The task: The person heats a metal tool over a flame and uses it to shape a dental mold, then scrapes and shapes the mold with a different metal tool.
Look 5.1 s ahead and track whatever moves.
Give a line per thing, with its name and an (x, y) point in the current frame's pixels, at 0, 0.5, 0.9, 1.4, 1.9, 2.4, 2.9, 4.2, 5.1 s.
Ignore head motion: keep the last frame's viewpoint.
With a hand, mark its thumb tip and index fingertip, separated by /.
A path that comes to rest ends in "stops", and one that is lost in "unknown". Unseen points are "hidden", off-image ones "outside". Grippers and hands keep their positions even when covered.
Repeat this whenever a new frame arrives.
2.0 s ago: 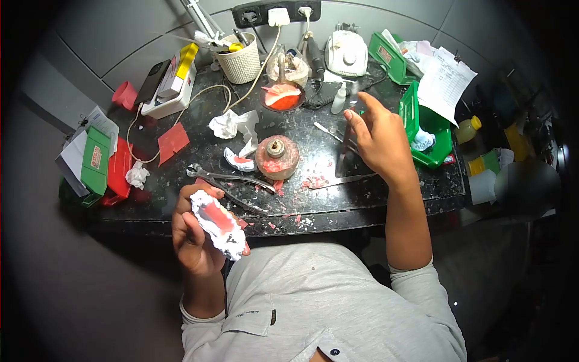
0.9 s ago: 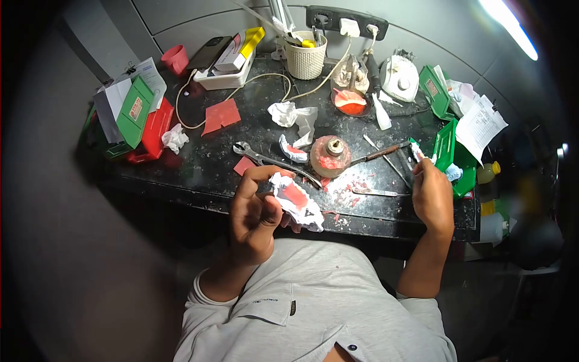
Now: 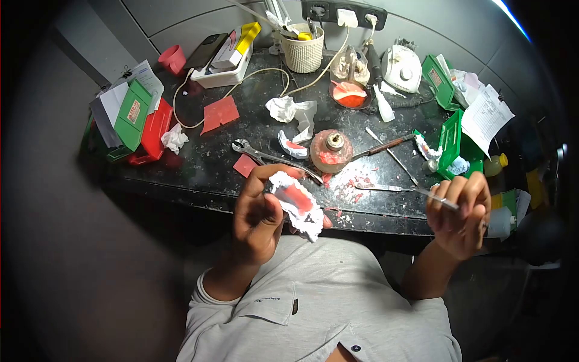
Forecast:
white dental mold with pink wax: (297, 204) (304, 209) (310, 204) (312, 205) (311, 201) (305, 199) (307, 201) (300, 192) (303, 190)
slim double-ended metal carver: (440, 200) (396, 228) (386, 222) (383, 223) (379, 216) (378, 212) (377, 219) (369, 208) (365, 199)
left hand: (268, 194)/(292, 169) (282, 210)/(283, 169) (294, 212)/(283, 173) (296, 213)/(288, 176) (297, 208)/(288, 175) (293, 203)/(289, 172) (296, 205)/(288, 173) (294, 199)/(290, 171) (295, 195)/(293, 170)
right hand: (485, 215)/(465, 200) (368, 239)/(370, 218) (348, 221)/(354, 206) (340, 217)/(344, 208) (341, 210)/(342, 203) (340, 211)/(341, 203) (335, 214)/(338, 204) (334, 200)/(332, 196) (335, 196)/(334, 192)

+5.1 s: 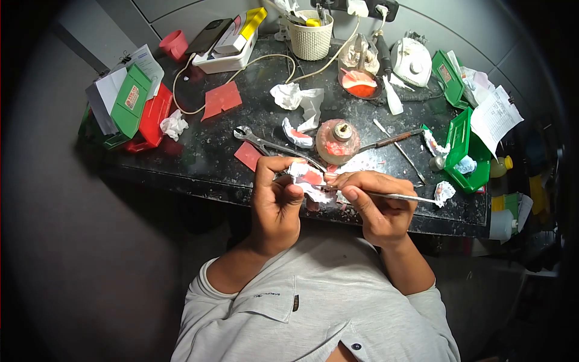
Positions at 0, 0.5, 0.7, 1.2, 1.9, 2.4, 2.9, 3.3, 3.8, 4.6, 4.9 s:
white dental mold with pink wax: (308, 182) (312, 181) (314, 180) (305, 188) (304, 198) (296, 200) (294, 195) (293, 204) (293, 206) (293, 208) (297, 211)
slim double-ended metal carver: (373, 195) (375, 192) (392, 180) (431, 153) (364, 236) (396, 193) (403, 151) (384, 169) (383, 162) stops
flat metal scalpel: (394, 181) (394, 181) (394, 181) (394, 181) (394, 181) (394, 181) (394, 181) (394, 181) (380, 177) (380, 170) (434, 158)
left hand: (300, 188)/(298, 160) (300, 182)/(299, 158) (300, 172)/(305, 156) (288, 159)/(320, 167) (280, 165)/(314, 172) (254, 146)/(318, 185) (243, 139)/(310, 177) (214, 150)/(308, 191) (206, 155)/(308, 197) (208, 162)/(306, 196) (215, 158)/(311, 200)
right hand: (342, 189)/(341, 186) (345, 188)/(342, 186) (359, 184)/(356, 183) (423, 155)/(418, 153) (321, 222)/(327, 208) (393, 199)/(389, 189) (405, 173)/(418, 173) (411, 185)/(414, 178) (408, 184)/(406, 176) (416, 171)/(416, 167) (464, 163)/(451, 156)

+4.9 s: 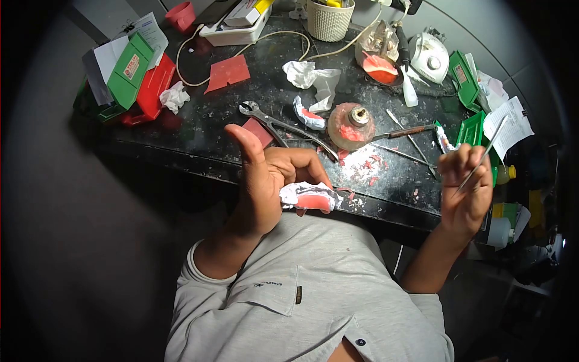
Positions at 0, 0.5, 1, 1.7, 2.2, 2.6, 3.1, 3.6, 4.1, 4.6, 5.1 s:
white dental mold with pink wax: (310, 197) (309, 213) (308, 211) (308, 209) (307, 208) (306, 207) (305, 204) (306, 201) (305, 195) (304, 157) (320, 171)
flat metal scalpel: (479, 159) (380, 231) (372, 233) (371, 233) (371, 233) (371, 232) (370, 231) (370, 230) (400, 218) (412, 179) (412, 179)
left hand: (222, 132)/(323, 186) (246, 120)/(322, 207) (252, 118)/(307, 208) (248, 120)/(306, 207) (244, 122)/(313, 204) (241, 125)/(313, 201) (240, 124)/(315, 197) (239, 124)/(315, 197) (237, 121)/(316, 190) (272, 144)/(324, 126) (344, 208)/(322, 129)
right hand: (482, 167)/(469, 157) (349, 227)/(349, 214) (339, 237)/(331, 218) (334, 232)/(332, 218) (332, 234)/(332, 218) (332, 230)/(331, 214) (334, 223)/(331, 208) (335, 220)/(334, 207) (361, 207)/(363, 200) (419, 166)/(423, 164) (447, 153)/(449, 150)

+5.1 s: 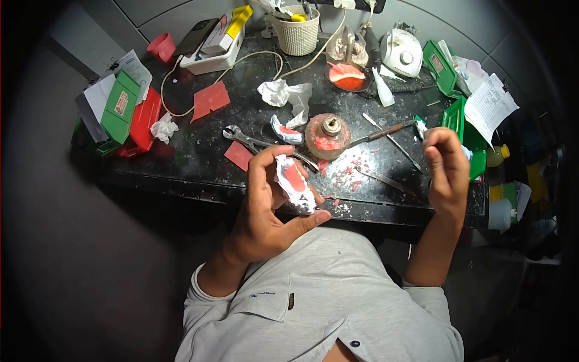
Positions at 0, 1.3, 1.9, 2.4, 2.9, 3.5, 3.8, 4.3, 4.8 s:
white dental mold with pink wax: (295, 184) (303, 196) (302, 196) (304, 195) (304, 195) (306, 197) (305, 196) stops
slim double-ended metal carver: hidden (380, 234) (377, 235) (380, 230) (377, 229) (381, 221) (383, 216) (403, 189) (374, 223)
left hand: (323, 216)/(291, 145) (341, 225)/(291, 168) (339, 222)/(291, 169) (338, 220)/(297, 169) (337, 218)/(298, 168) (333, 218)/(298, 164) (334, 219)/(296, 163) (330, 220)/(296, 160) (335, 222)/(295, 157)
right hand: (424, 146)/(426, 142) (324, 215)/(331, 201) (323, 213)/(329, 201) (327, 210)/(331, 199) (327, 211)/(331, 200) (333, 209)/(333, 198) (334, 207)/(335, 197) (379, 196)/(375, 192) (324, 217)/(324, 202)

